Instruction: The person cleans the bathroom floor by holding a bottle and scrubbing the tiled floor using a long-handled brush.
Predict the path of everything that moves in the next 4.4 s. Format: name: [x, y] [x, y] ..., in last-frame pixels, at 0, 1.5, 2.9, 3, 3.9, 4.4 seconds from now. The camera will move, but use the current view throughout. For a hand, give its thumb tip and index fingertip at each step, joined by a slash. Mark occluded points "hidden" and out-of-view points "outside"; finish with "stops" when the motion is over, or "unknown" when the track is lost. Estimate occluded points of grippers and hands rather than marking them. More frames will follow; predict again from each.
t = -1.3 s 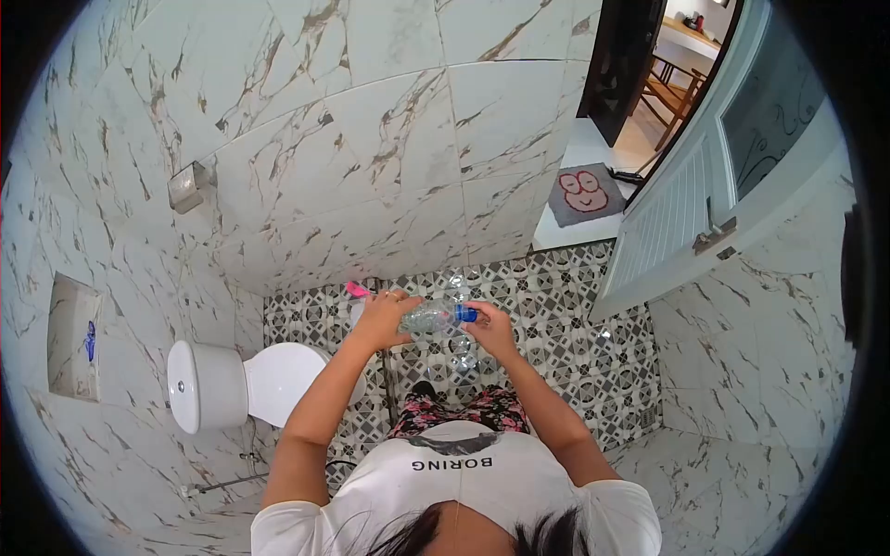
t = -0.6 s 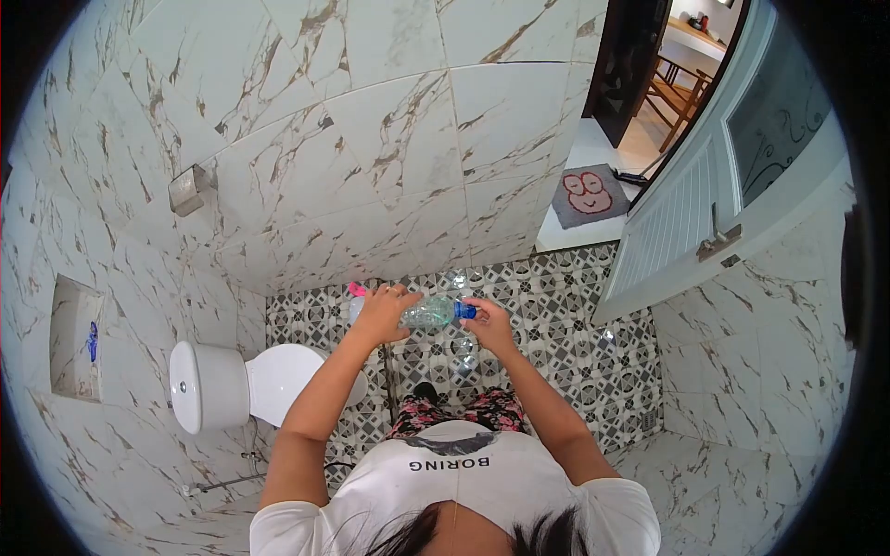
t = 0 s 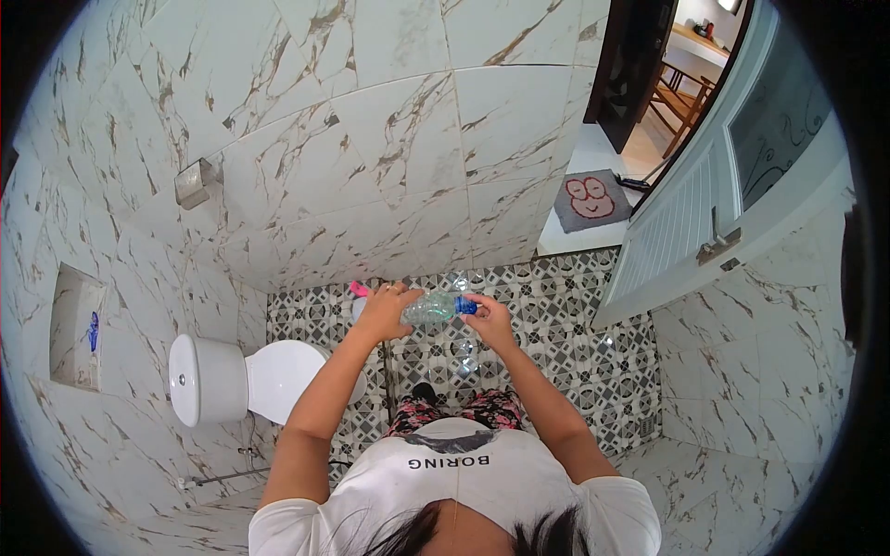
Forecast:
clear plastic bottle: [426, 309] [407, 309] [355, 338] stops
blue bottle cap: [469, 306] [420, 280] hidden hidden [346, 338] [346, 338]
left hand: [407, 330]/[419, 293] [393, 338]/[388, 299] [374, 435]/[375, 434] [381, 426]/[382, 426] [396, 408]/[397, 406] [399, 389]/[400, 387]
right hand: [464, 318]/[466, 297] [418, 295]/[413, 276] [354, 344]/[347, 339] [355, 346]/[347, 341] [486, 382]/[490, 383] [499, 369]/[498, 369]

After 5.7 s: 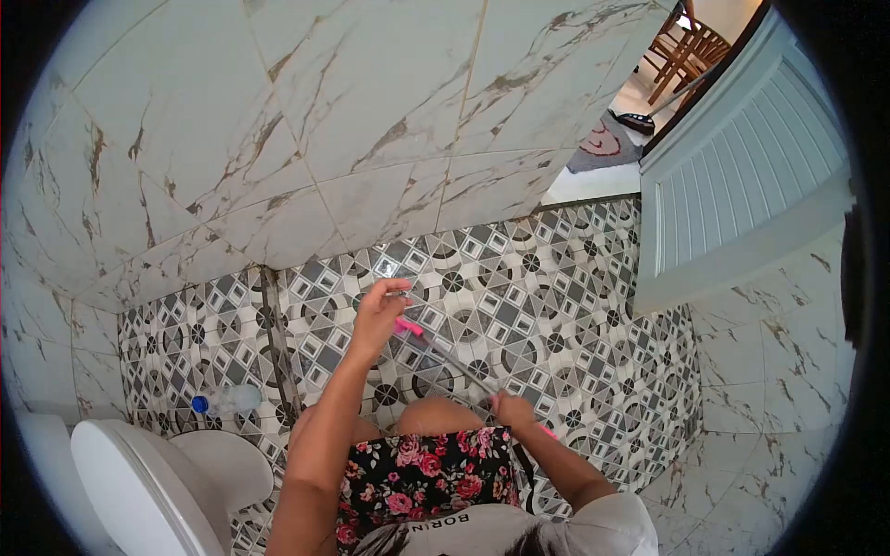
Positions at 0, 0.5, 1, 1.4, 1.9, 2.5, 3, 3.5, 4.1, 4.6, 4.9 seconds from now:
pink long-handled scrub brush: [469, 374] [495, 343] [541, 357] [536, 344] [428, 378] [417, 327] [396, 382] [469, 325] [411, 391] [406, 330] [449, 320]
left hand: [401, 304]/[407, 286] [378, 311]/[383, 299] [402, 309]/[406, 301] [369, 308]/[372, 299] [302, 303]/[302, 296] [278, 366]/[266, 345] [270, 366]/[259, 346] [270, 368]/[263, 350] stops
right hand: [494, 396]/[503, 405] [522, 375]/[532, 378] [531, 383]/[536, 384] [514, 380]/[519, 383] [475, 397]/[484, 394] [444, 361]/[458, 355] [437, 384]/[450, 376] [482, 364]/[495, 368] [447, 388]/[464, 386] [431, 368]/[445, 363] [475, 347]/[488, 355]

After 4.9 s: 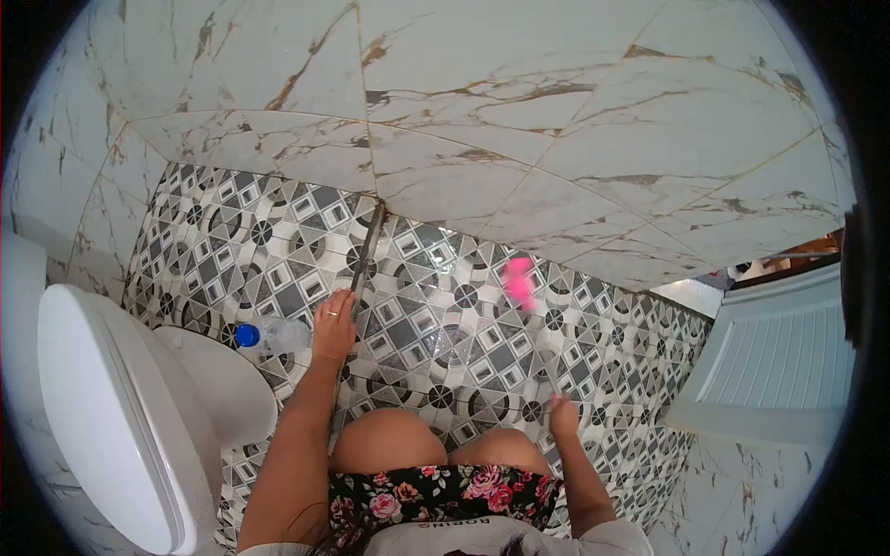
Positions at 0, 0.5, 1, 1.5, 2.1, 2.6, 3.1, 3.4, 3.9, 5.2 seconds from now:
pink long-handled scrub brush: [544, 359] [588, 382] [590, 408] [539, 377] [496, 358] [501, 322] [484, 293] [451, 333] [473, 347] hidden
right hand: [552, 394]/[555, 406] [570, 408]/[572, 415] [572, 432]/[570, 439] [534, 414]/[538, 420] [514, 392]/[527, 392] [516, 353]/[524, 350] [500, 318]/[505, 315] [469, 351]/[477, 353] [482, 358]/[495, 363] unknown

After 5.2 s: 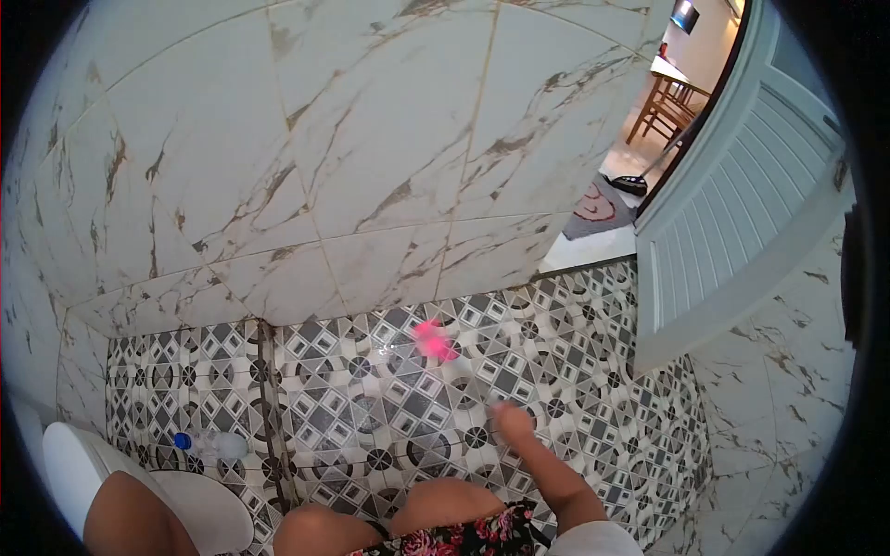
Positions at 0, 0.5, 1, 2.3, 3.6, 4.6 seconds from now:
pink long-handled scrub brush: hidden hidden [394, 440] [417, 396] [433, 459] [353, 353]

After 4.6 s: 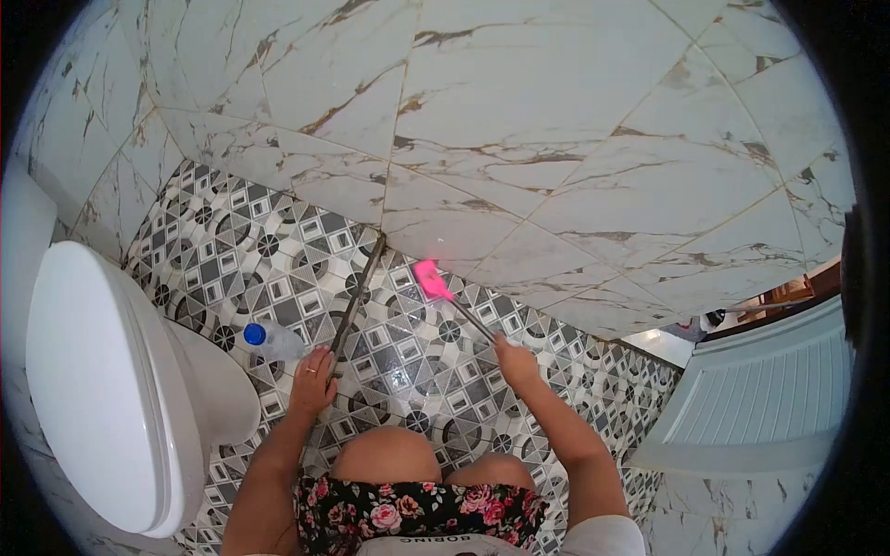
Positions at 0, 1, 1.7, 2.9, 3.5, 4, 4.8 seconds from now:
clear plastic bottle: [280, 342] [282, 345] [507, 342] [495, 430] [512, 424] [519, 423] [523, 419]
blue bottle cap: [254, 334] [253, 332] [543, 327] [551, 444] [573, 446] [560, 444] [565, 442]
pink long-handled scrub brush: [489, 335] [506, 410] [549, 479] [572, 485] stops
left hand: [333, 382]/[332, 354] [297, 350]/[253, 338] [496, 370]/[490, 330] [457, 433]/[475, 408] [466, 425]/[488, 402] [473, 416]/[505, 396] [476, 401]/[511, 389]
right hand: [502, 353]/[501, 340] [515, 429]/[514, 430] [541, 498]/[542, 501] [520, 436]/[515, 429] [529, 444]/[537, 430] [515, 441]/[527, 426] [518, 436]/[528, 424]

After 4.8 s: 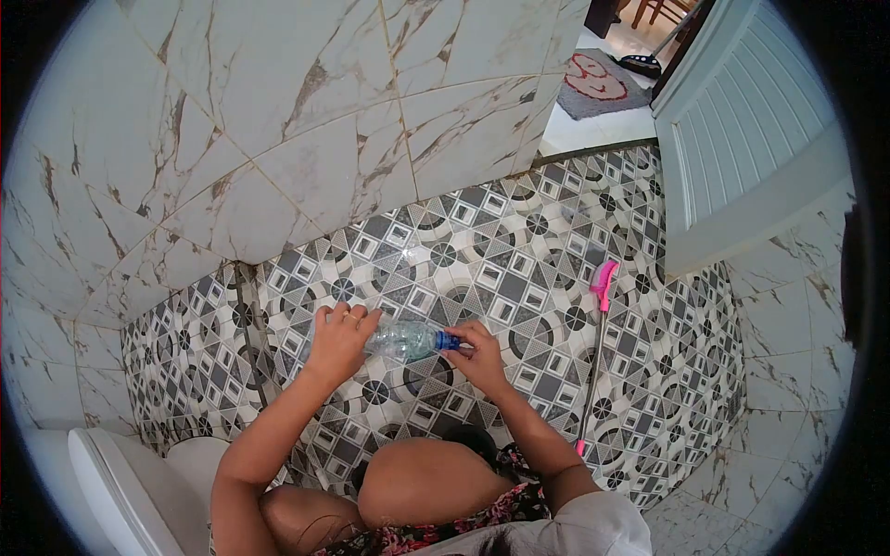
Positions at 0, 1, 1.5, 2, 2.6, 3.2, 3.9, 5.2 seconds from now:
clear plastic bottle: [398, 339] [382, 341] [380, 344] [399, 364] [394, 345] [381, 344] [374, 335] [353, 334]
blue bottle cap: [451, 341] [519, 300] [476, 319] [425, 341] [442, 335] [415, 322] [404, 311] [377, 304]
pink long-handled scrub brush: [597, 356] [597, 356] [597, 356] [597, 356] [597, 356] [601, 356] [561, 388] [522, 357]
left hand: [355, 348]/[377, 312] [356, 365]/[360, 323] [361, 372]/[360, 331] [372, 379]/[378, 339] [377, 370]/[378, 331] [374, 371]/[366, 332] [368, 367]/[356, 325] [355, 366]/[340, 327]
right hand: [447, 352]/[447, 331] [516, 313]/[525, 287] [532, 291]/[517, 275] [434, 345]/[428, 324] [447, 339]/[449, 332] [596, 361]/[596, 369] [574, 396]/[582, 394] [533, 364]/[539, 362]

